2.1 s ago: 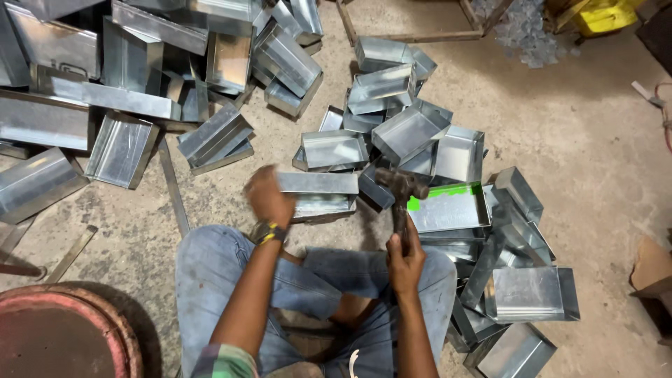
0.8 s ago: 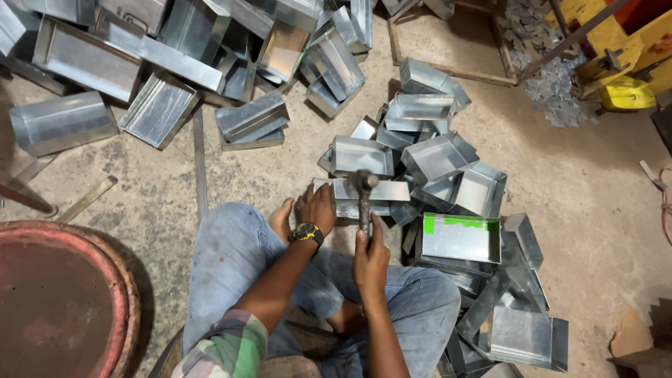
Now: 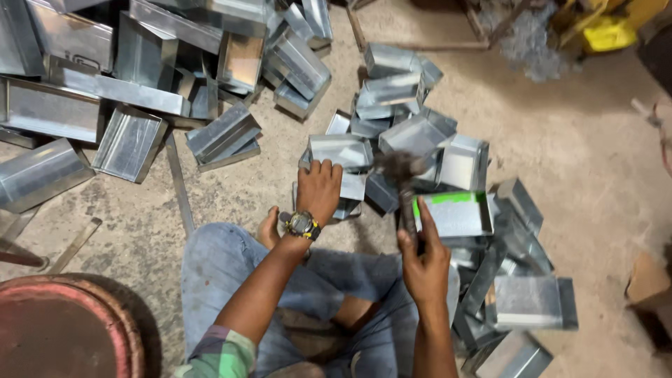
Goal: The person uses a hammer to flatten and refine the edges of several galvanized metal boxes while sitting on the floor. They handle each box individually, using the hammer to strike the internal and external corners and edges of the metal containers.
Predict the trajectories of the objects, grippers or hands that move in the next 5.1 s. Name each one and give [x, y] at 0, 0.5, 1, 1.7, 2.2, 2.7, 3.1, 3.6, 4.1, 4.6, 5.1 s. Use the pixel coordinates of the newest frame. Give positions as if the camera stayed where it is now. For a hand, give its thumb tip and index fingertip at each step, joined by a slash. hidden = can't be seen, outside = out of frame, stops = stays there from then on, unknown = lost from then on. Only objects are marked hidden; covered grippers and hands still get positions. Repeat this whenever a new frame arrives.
ball-peen hammer: [405, 197] [410, 214] [488, 211] [374, 206] [397, 203] [363, 213] [340, 207] [330, 188] [350, 207] [335, 211] [398, 207]
galvanized metal box: [338, 191] [341, 190] [322, 198] [319, 196] [322, 191] [343, 192] [345, 191] [344, 189] [346, 192] [346, 191] [315, 203]
left hand: [335, 181]/[333, 176] [312, 193]/[310, 176] [322, 204]/[318, 183] [317, 200]/[317, 182] [315, 196]/[315, 180] [316, 210]/[310, 195] [319, 212]/[309, 195] [319, 212]/[308, 193] [319, 211]/[311, 195] [316, 211]/[310, 194] [316, 194]/[317, 187]
right hand: [397, 233]/[420, 200] [403, 250]/[420, 223] [442, 240]/[473, 222] [378, 236]/[387, 210] [393, 238]/[406, 212] [357, 252]/[370, 220] [347, 246]/[352, 213] [343, 222]/[339, 191] [357, 246]/[358, 218] [346, 248]/[349, 220] [390, 245]/[406, 220]

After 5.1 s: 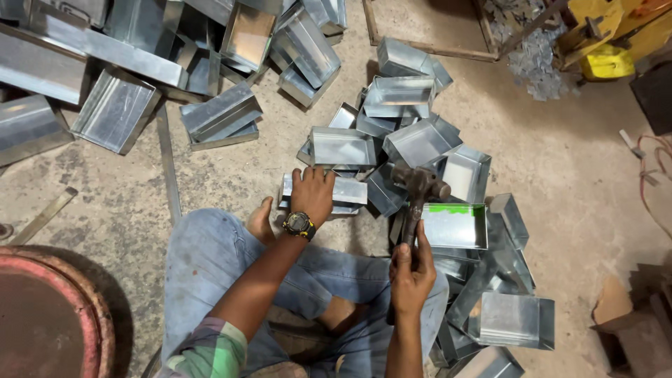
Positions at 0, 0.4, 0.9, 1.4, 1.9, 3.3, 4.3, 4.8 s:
ball-peen hammer: [414, 210] [385, 222] [373, 222] [341, 217] [445, 192] [408, 227] [396, 233] [400, 237]
galvanized metal box: [326, 193] [329, 197] [342, 194] [351, 194] [337, 189] outside outside outside
galvanized metal box: [421, 144] [421, 144] [421, 144] [421, 144] [421, 144] [421, 144] [434, 144] [347, 178]
left hand: [328, 184]/[329, 177] [318, 193]/[323, 174] [306, 207]/[298, 191] [306, 201]/[301, 188] [332, 179]/[338, 170] outside [421, 178]/[422, 167] [328, 189]/[329, 186]
right hand: [401, 247]/[420, 224] [378, 255]/[390, 234] [360, 255]/[378, 234] [338, 249]/[348, 225] [427, 236]/[451, 208] [397, 245]/[411, 232] [386, 250]/[399, 237] [388, 249]/[399, 240]

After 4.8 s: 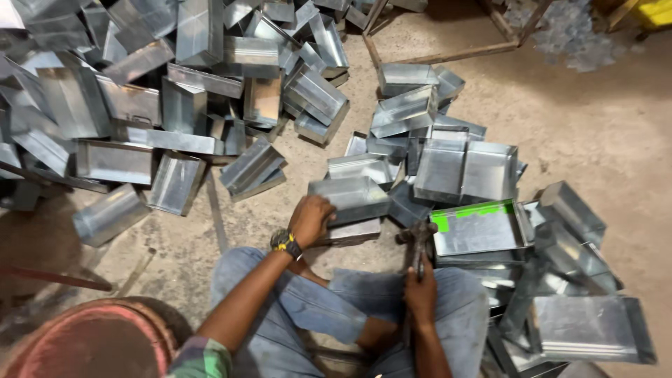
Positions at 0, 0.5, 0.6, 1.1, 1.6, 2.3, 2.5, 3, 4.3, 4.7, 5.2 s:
ball-peen hammer: [419, 250] [405, 231] [402, 221] [391, 225] [380, 220] [405, 224] [398, 220] [382, 212] [397, 226] [410, 213] [402, 211]
galvanized metal box: [349, 200] [345, 202] [344, 199] [344, 200] [340, 203] [340, 208] [340, 208] [343, 218] [344, 206] [346, 208] [344, 212]
left hand: [331, 214]/[332, 211] [347, 201]/[325, 177] [349, 199]/[327, 171] [345, 207]/[331, 171] [343, 211]/[330, 174] [350, 223]/[336, 190] [353, 218]/[333, 178] [353, 232]/[337, 189] [335, 195]/[334, 183] [332, 204]/[336, 189] [339, 215]/[338, 193]
right hand: [409, 264]/[418, 253] [402, 261]/[413, 241] [398, 255]/[412, 235] [390, 251]/[400, 229] [383, 246]/[392, 225] [401, 254]/[411, 236] [395, 250]/[406, 230] [386, 235]/[393, 211] [398, 255]/[404, 236] [407, 248]/[419, 228] [399, 243]/[409, 221]

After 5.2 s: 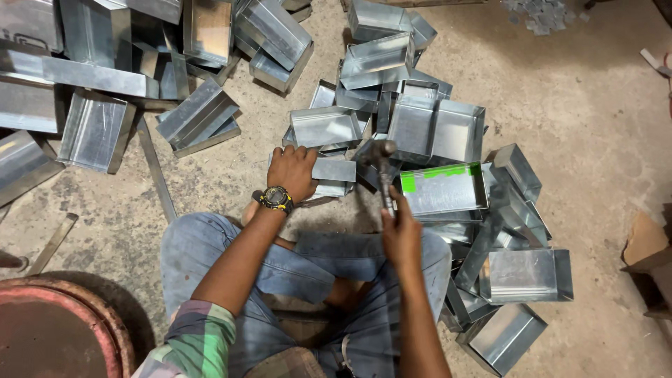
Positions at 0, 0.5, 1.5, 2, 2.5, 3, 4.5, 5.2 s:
ball-peen hammer: [385, 176] [377, 187] [386, 184] [320, 171] [341, 171] [392, 185] [385, 182] [402, 197]
galvanized metal box: [317, 175] [321, 176] [318, 172] [339, 168] [332, 166] [320, 182] [318, 182] [312, 177]
left hand: [314, 178]/[313, 154] [311, 177]/[312, 157] [308, 172]/[307, 156] [314, 192]/[300, 174] [309, 183]/[301, 168] [294, 191]/[278, 167] [312, 166]/[311, 161] [311, 179]/[310, 162]
right hand: [382, 209]/[392, 186] [376, 220]/[382, 200] [382, 220]/[393, 196] [341, 206]/[339, 175] [352, 212]/[356, 185] [387, 225]/[400, 198] [382, 221]/[394, 197] [397, 234]/[412, 207]

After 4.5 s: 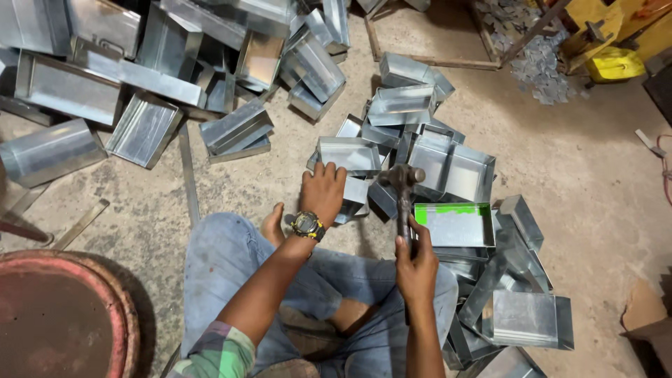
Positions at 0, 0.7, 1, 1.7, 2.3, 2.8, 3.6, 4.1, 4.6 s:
ball-peen hammer: [404, 203] [417, 218] [455, 212] [386, 216] [416, 197] [375, 201] [356, 207] [386, 178] [362, 206]
galvanized metal box: [341, 195] [333, 193] [332, 194] [324, 197] [356, 186] [353, 185] [355, 184] [359, 185] [360, 189]
left hand: [339, 180]/[339, 176] [331, 195]/[333, 179] [343, 206]/[338, 186] [331, 195]/[332, 185] [330, 200]/[322, 183] [331, 202]/[325, 185] [330, 201]/[322, 184] [330, 200]/[325, 185] [334, 201]/[328, 186]
right hand: [397, 237]/[410, 217] [409, 251]/[425, 229] [428, 247]/[454, 229] [378, 246]/[390, 229] [406, 247]/[425, 217] [366, 244]/[379, 218] [355, 247]/[365, 222] [374, 216]/[384, 196] [361, 244]/[370, 216]

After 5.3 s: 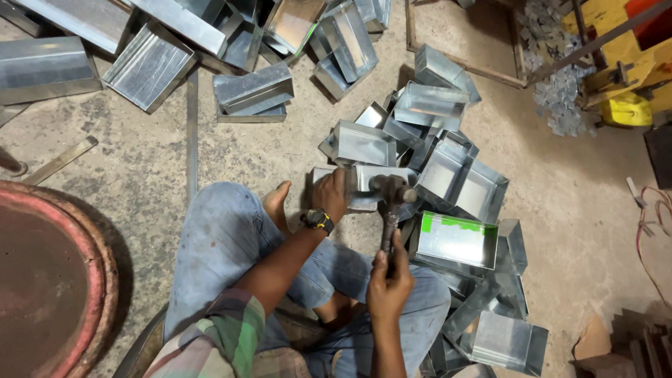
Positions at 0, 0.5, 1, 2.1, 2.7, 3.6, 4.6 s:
ball-peen hammer: [390, 215] [423, 224] [407, 221] [398, 207] [412, 207] [400, 214] [434, 242]
galvanized metal box: [378, 184] [341, 186] [341, 183] [379, 187] [379, 185] [340, 183] [368, 189]
left hand: [342, 189]/[338, 171] [350, 181]/[352, 172] [349, 179]/[351, 171] [348, 196]/[346, 177] [347, 196]/[343, 177] [351, 182]/[354, 171] [328, 197]/[321, 176]
right hand: [379, 253]/[395, 231] [408, 264]/[429, 244] [391, 250]/[405, 232] [400, 250]/[416, 228] [400, 249]/[418, 227] [391, 245]/[408, 228] [396, 270]/[421, 258]

